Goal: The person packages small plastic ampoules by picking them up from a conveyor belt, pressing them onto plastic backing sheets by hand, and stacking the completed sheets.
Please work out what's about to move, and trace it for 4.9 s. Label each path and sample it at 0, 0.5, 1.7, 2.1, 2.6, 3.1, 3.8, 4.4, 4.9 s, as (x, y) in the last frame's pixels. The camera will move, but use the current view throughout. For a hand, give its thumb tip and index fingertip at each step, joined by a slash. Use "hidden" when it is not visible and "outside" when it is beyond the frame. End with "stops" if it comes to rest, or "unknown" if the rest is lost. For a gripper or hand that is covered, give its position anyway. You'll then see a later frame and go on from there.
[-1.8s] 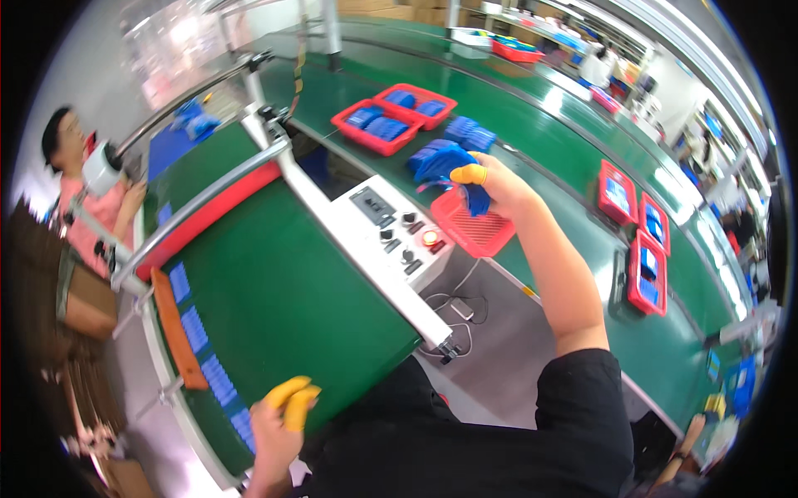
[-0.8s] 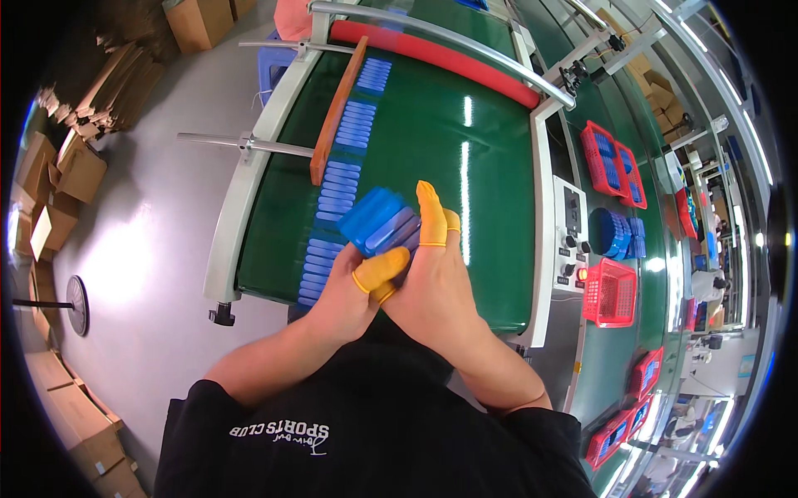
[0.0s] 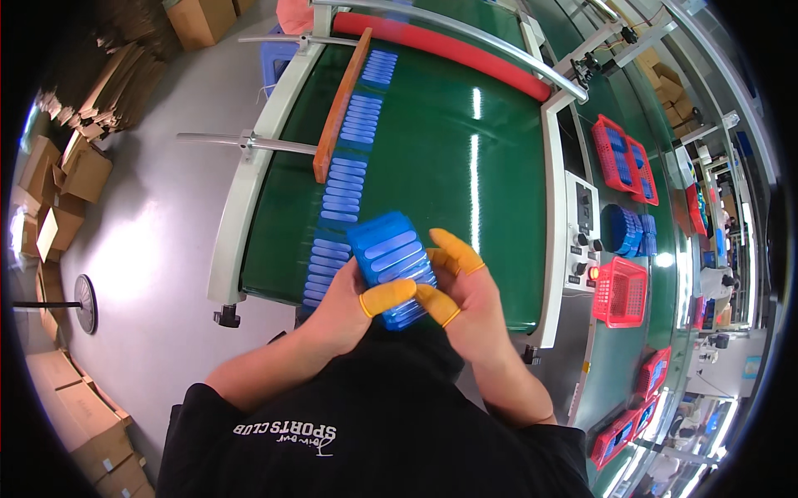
stack of blue ampoule sheets: (391, 268) (388, 271) (394, 265) (423, 267) (432, 277) (475, 330) (425, 335) (418, 311) (410, 308)
left hand: (409, 288)/(409, 248) (396, 280)/(405, 253) (416, 305)/(412, 257) (444, 310)/(445, 264) (455, 323)/(450, 268) (409, 316)/(425, 298) (381, 225)/(460, 310) (390, 337)/(422, 302) (405, 325)/(428, 290)
right hand: (415, 297)/(430, 234) (418, 297)/(436, 253) (416, 302)/(438, 275) (449, 302)/(442, 268) (459, 297)/(449, 269) (510, 339)/(489, 308) (436, 337)/(422, 319) (423, 302)/(425, 286) (426, 304)/(406, 264)

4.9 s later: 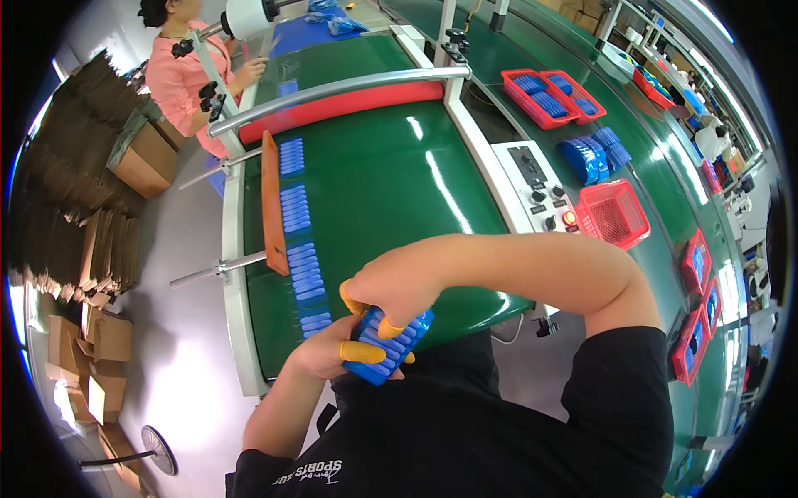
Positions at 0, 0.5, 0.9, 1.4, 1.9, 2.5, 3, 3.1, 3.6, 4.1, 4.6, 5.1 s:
stack of blue ampoule sheets: (387, 341) (347, 306) (373, 312) (371, 310) (367, 311) (364, 313) (284, 331) (272, 335) (265, 337) (261, 342) (266, 340) (272, 337)
blue ampoule sheet: hidden hidden hidden hidden hidden (376, 302) (369, 278) (355, 270) (327, 264) (307, 259) (304, 245) (298, 225)
left hand: (383, 356)/(402, 320) (359, 325)/(352, 291) (392, 336)/(377, 293) (388, 330)/(373, 290) (374, 327)/(363, 290) (372, 328)/(358, 294) (288, 339)/(274, 317) (274, 344)/(261, 321) (267, 345)/(253, 324) (263, 348)/(251, 330) (270, 349)/(255, 330) (278, 348)/(262, 326)
right hand: (394, 332)/(368, 308) (393, 299)/(401, 283) (396, 316)/(412, 317) (397, 318)/(410, 311) (395, 309)/(400, 301) (396, 304)/(401, 304) (379, 261)/(381, 265) (363, 255)/(367, 259) (333, 254)/(339, 254) (310, 257)/(320, 250) (307, 251)/(327, 235) (312, 247)/(313, 222)

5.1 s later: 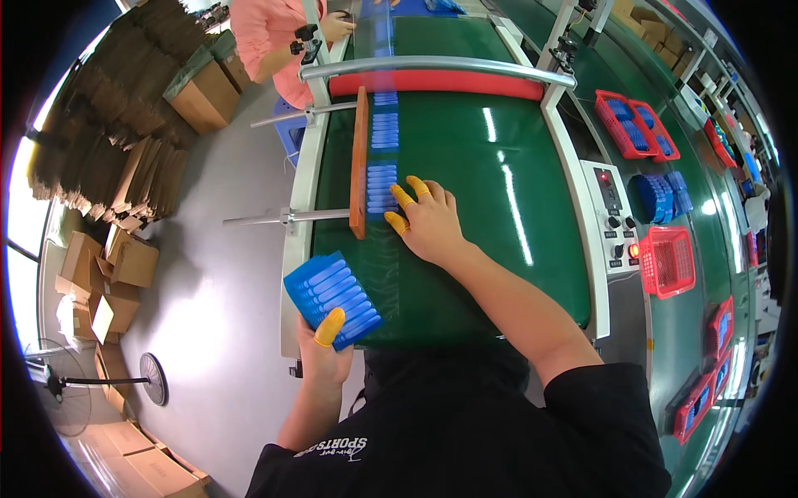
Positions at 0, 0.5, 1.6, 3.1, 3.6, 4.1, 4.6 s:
stack of blue ampoule sheets: (333, 300) (333, 302) (354, 269) (346, 278) (337, 286) (340, 282) (362, 277)
blue ampoule sheet: (382, 189) (380, 170) (380, 170) (380, 170) hidden hidden hidden
blue ampoule sheet: hidden hidden (380, 262) (376, 139) stops
blue ampoule sheet: hidden hidden hidden (378, 237) (379, 194) (368, 168) (368, 168)
left hand: (339, 313)/(323, 286) (338, 310)/(326, 286) (356, 275)/(345, 252) (353, 283)/(340, 261) (344, 291)/(332, 271) (349, 288)/(335, 264) (362, 286)/(352, 262)
right hand: (392, 215)/(397, 190) (401, 198)/(417, 168) (388, 239)/(387, 239) (390, 225)/(392, 227) (386, 184)/(398, 181) (391, 196)/(404, 188) (394, 250)/(395, 254)

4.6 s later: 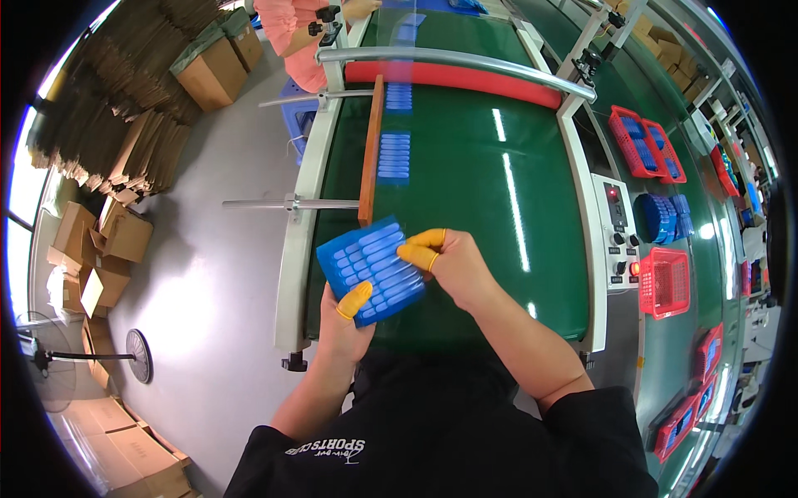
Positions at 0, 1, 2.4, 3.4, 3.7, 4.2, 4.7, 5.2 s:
stack of blue ampoule sheets: (365, 274) (349, 281) (333, 288) (331, 284) (329, 287) (337, 285) (349, 280) (331, 288)
blue ampoule sheet: (391, 261) (402, 99) (402, 99) (402, 99) (402, 99) (402, 99) hidden hidden
blue ampoule sheet: hidden hidden (392, 202) (396, 152) stops
blue ampoule sheet: hidden hidden hidden (401, 231) (392, 219) (392, 189) stops
blue ampoule sheet: hidden hidden hidden hidden hidden hidden (407, 239) (390, 222)
left hand: (366, 284)/(356, 257) (347, 291)/(337, 264) (340, 297)/(323, 272) (334, 293)/(317, 271) (332, 297)/(316, 271) (341, 300)/(326, 271) (355, 288)/(344, 263) (335, 294)/(322, 272)
right hand: (402, 248)/(402, 252) (422, 182)/(435, 188) (404, 199)/(425, 194) (404, 220)/(414, 209) (392, 214)/(407, 197) (406, 226)/(427, 217) (418, 231)/(419, 226) (396, 214)/(408, 209)

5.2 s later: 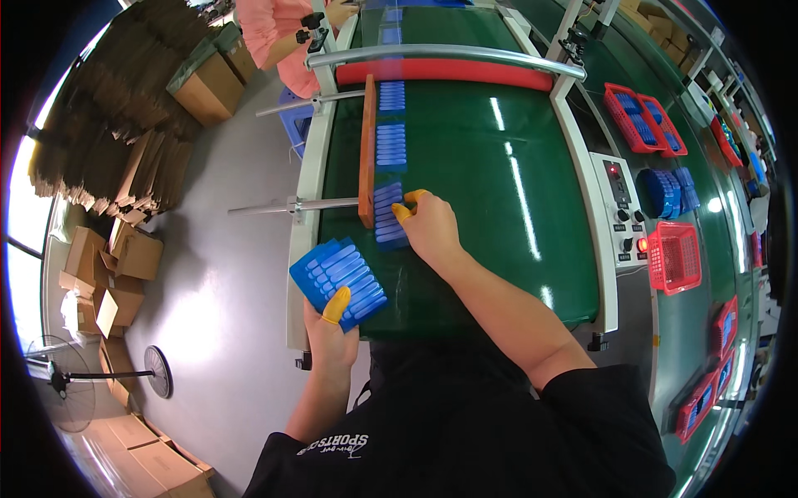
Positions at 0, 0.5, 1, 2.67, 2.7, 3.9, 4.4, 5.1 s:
stack of blue ampoule sheets: (338, 284) (339, 283) (345, 278) (360, 277) (361, 276) (341, 285) (366, 273) (341, 282)
blue ampoule sheet: (390, 215) (391, 113) (391, 113) (391, 113) (391, 113) (391, 113) hidden hidden
blue ampoule sheet: hidden hidden (401, 251) (390, 170) stops
blue ampoule sheet: hidden hidden hidden (372, 276) (375, 274) (376, 180) stops
blue ampoule sheet: hidden hidden hidden hidden hidden hidden (382, 266) (389, 198)
left hand: (342, 290)/(329, 269) (342, 290)/(328, 268) (353, 283)/(342, 261) (368, 289)/(353, 261) (370, 289)/(354, 260) (345, 292)/(334, 267) (374, 285)/(360, 256) (346, 289)/(334, 267)
right hand: (397, 207)/(409, 202) (408, 210)/(422, 202) (409, 240)/(410, 239) (390, 272)/(390, 264) (392, 269)/(392, 264) (419, 179)/(431, 170) (397, 258)/(401, 255) (397, 190)/(407, 183)

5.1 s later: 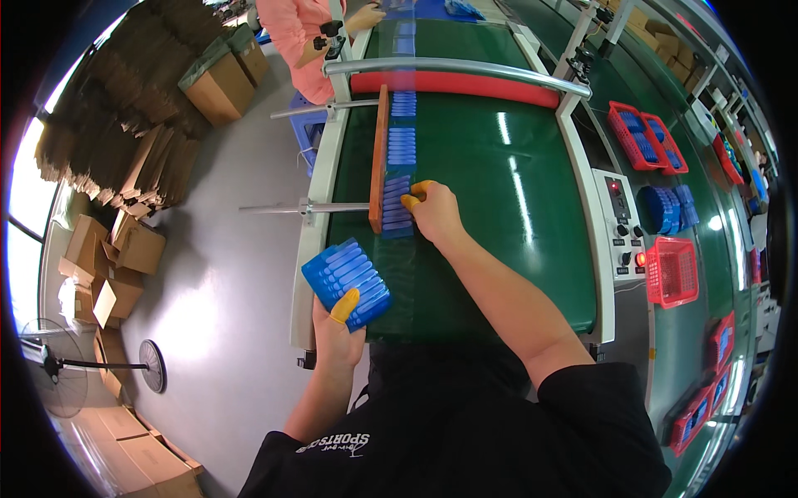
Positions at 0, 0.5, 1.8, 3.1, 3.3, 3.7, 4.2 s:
stack of blue ampoule sheets: (347, 284) (362, 277) (354, 284) (367, 267) (362, 272) (356, 279) (358, 279)
blue ampoule sheet: (397, 205) (401, 101) (401, 101) (401, 101) (401, 101) (401, 101) hidden
blue ampoule sheet: hidden hidden (402, 197) (396, 141) stops
blue ampoule sheet: hidden hidden hidden (385, 262) (408, 234) (402, 196) (401, 186)
left hand: (352, 291)/(340, 269) (371, 289)/(356, 261) (359, 288)/(350, 264) (372, 275)/(363, 250) (366, 279)/(355, 254) (361, 288)/(348, 262) (360, 288)/(349, 262)
right hand: (404, 198)/(414, 192) (408, 251)/(409, 242) (416, 192)/(430, 188) (391, 258)/(394, 252) (414, 220)/(419, 216) (406, 186)/(411, 184) (422, 184)/(440, 182)

